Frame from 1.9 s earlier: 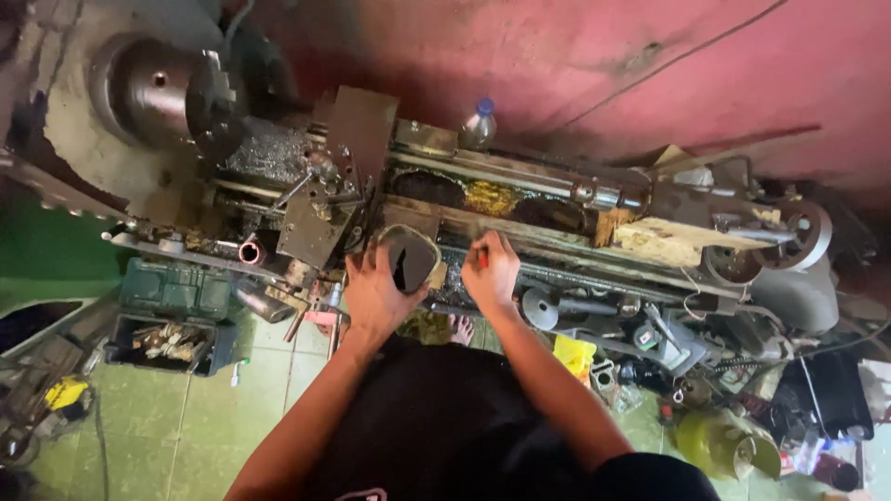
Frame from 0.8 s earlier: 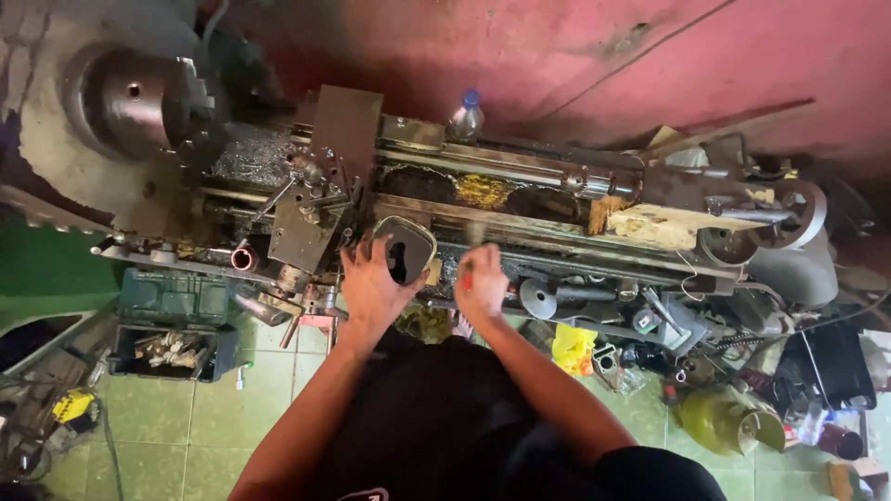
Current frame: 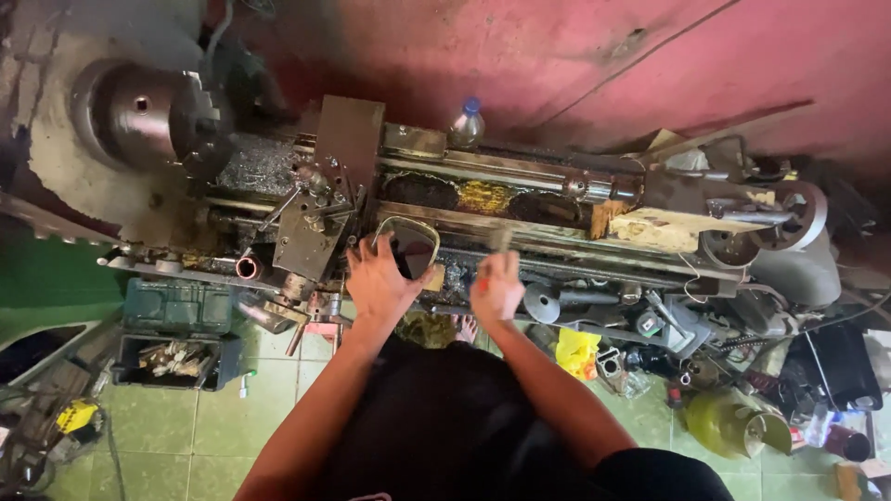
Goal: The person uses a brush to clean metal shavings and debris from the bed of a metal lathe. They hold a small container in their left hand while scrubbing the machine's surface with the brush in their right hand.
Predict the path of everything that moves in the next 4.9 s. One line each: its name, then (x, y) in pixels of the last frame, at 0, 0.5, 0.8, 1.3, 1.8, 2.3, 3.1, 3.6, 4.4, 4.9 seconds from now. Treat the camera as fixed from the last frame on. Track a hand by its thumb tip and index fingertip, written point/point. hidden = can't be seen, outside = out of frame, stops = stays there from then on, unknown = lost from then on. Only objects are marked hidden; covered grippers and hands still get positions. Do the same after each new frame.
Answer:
small red-handled brush: (491, 262) (473, 264) (456, 264) (470, 240) (470, 230) (476, 216) (485, 209) (507, 218) (494, 248) (487, 263)
left hand: (431, 272)/(388, 235) (430, 264)/(379, 223) (435, 264)/(374, 221) (431, 264)/(378, 224) (433, 265)/(378, 224) (437, 259)/(377, 219) stops
right hand: (481, 279)/(484, 266) (465, 261)/(470, 262) (451, 269)/(450, 264) (450, 232)/(462, 238) (454, 235)/(464, 232) (455, 224)/(465, 217) (478, 218)/(474, 216) (504, 226)/(501, 226) (482, 245)/(485, 246) (489, 272)/(484, 271)

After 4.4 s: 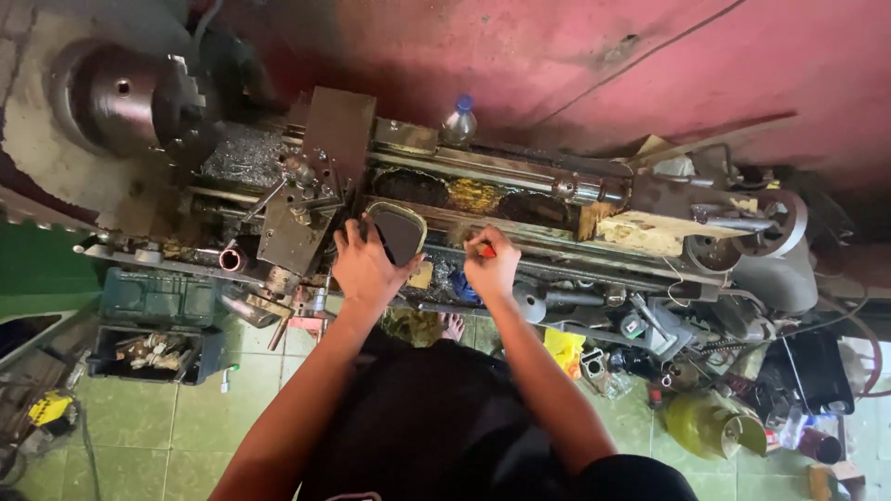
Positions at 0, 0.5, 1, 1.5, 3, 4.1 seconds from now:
small red-handled brush: (482, 246) (474, 261) (511, 262) (494, 250) (462, 257) (479, 235)
right hand: (469, 243)/(472, 244) (476, 270)/(471, 269) (507, 264)/(504, 266) (493, 253)/(492, 253) (454, 259)/(454, 263) (472, 218)/(477, 233)

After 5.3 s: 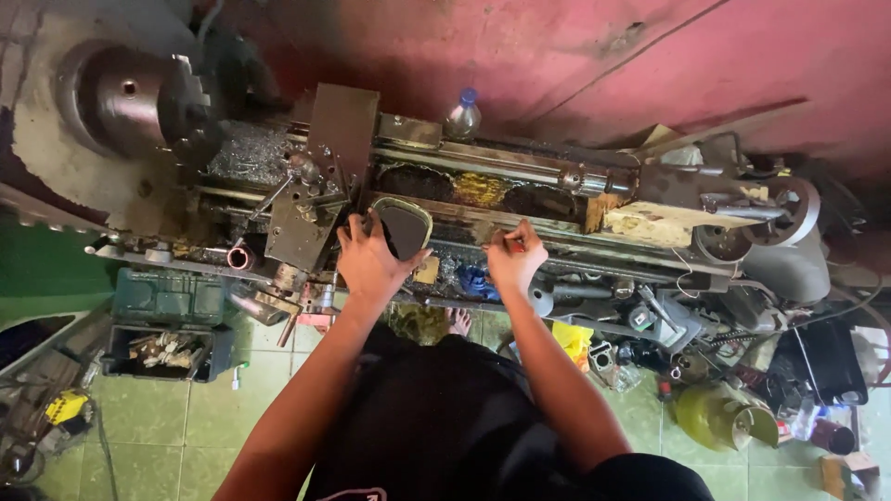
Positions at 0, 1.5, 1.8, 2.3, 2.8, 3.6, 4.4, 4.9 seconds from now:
small red-handled brush: (504, 241) (480, 224) (493, 217) (488, 213) (469, 235) (466, 223) (504, 233) (517, 244)
right hand: (502, 230)/(507, 241) (464, 218)/(475, 220) (494, 230)/(498, 223) (486, 213)/(491, 208) (462, 230)/(465, 233) (454, 218)/(463, 222) (496, 223)/(508, 232) (515, 254)/(518, 243)

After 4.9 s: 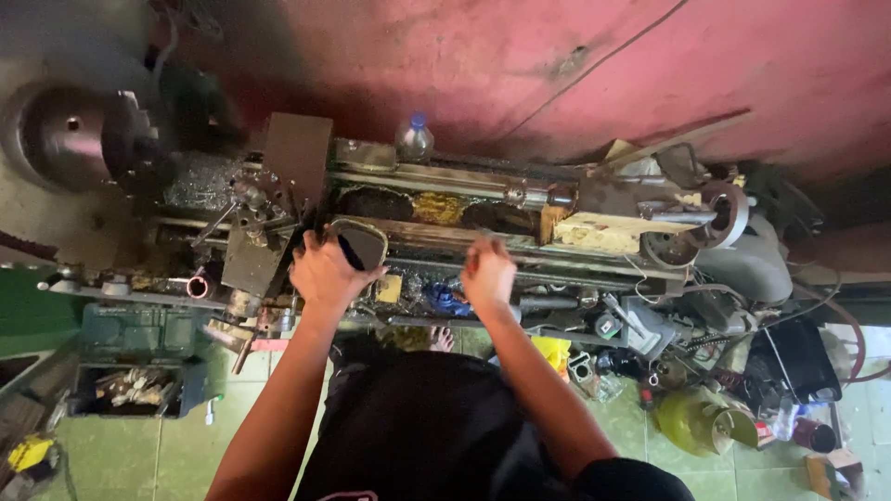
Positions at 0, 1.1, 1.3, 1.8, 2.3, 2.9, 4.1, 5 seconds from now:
small red-handled brush: (473, 259) (448, 232) (443, 229) (427, 230) (455, 239) (517, 243) (526, 257) (484, 247)
right hand: (473, 269)/(474, 258) (441, 236)/(442, 235) (443, 230)/(442, 231) (414, 230)/(423, 228) (444, 239)/(451, 238) (515, 248)/(512, 247) (524, 262)/(524, 259) (473, 241)/(481, 247)

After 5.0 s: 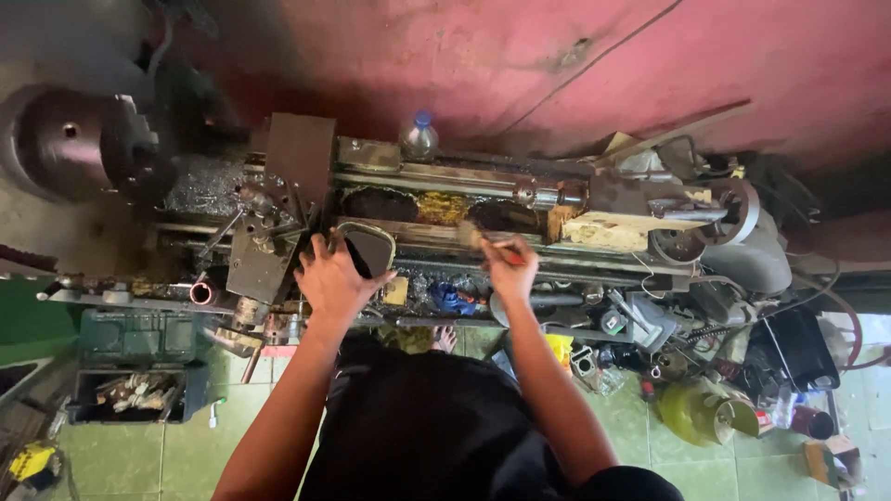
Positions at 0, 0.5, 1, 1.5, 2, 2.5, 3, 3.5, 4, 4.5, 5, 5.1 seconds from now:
small red-handled brush: (493, 246) (469, 258) (482, 257) (500, 246) (484, 247) (445, 223) (436, 225) (453, 224) (464, 239) (480, 238) (455, 234) (463, 240)
left hand: (393, 279)/(332, 229) (393, 276)/(332, 228) (393, 277)/(330, 230) (392, 275)/(332, 226) (391, 275)/(332, 227) (391, 268)/(331, 226) (389, 276)/(332, 229) (388, 279)/(331, 231) (390, 282)/(332, 238) (394, 281)/(341, 247) stops
right hand: (482, 241)/(491, 247) (457, 263)/(463, 263) (482, 263)/(478, 263) (502, 254)/(499, 254) (486, 253)/(485, 251) (443, 226)/(444, 228) (427, 228)/(426, 230) (448, 226)/(450, 224) (453, 235)/(458, 234) (478, 239)/(479, 240) (459, 238)/(453, 239) (466, 242)/(463, 242)

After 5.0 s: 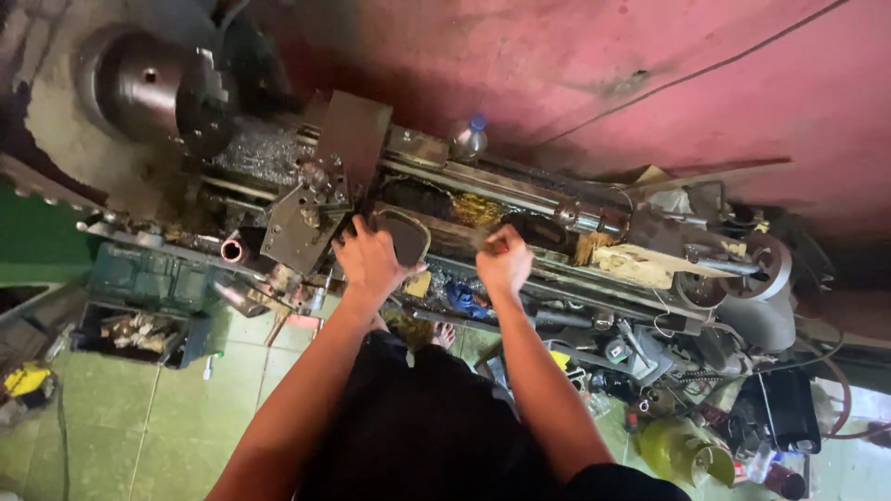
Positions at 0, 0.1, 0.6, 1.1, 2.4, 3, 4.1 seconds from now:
small red-handled brush: (490, 242) (497, 249) (509, 243) (502, 247) (476, 249) (488, 253) (473, 259)
left hand: (421, 274)/(375, 232) (421, 276)/(375, 229) (421, 274)/(386, 240) stops
right hand: (493, 247)/(488, 247) (499, 252)/(498, 251) (504, 247)/(504, 245) (500, 255)/(498, 252) (463, 243)/(469, 244) (485, 259)/(483, 257) (471, 258)/(470, 261)

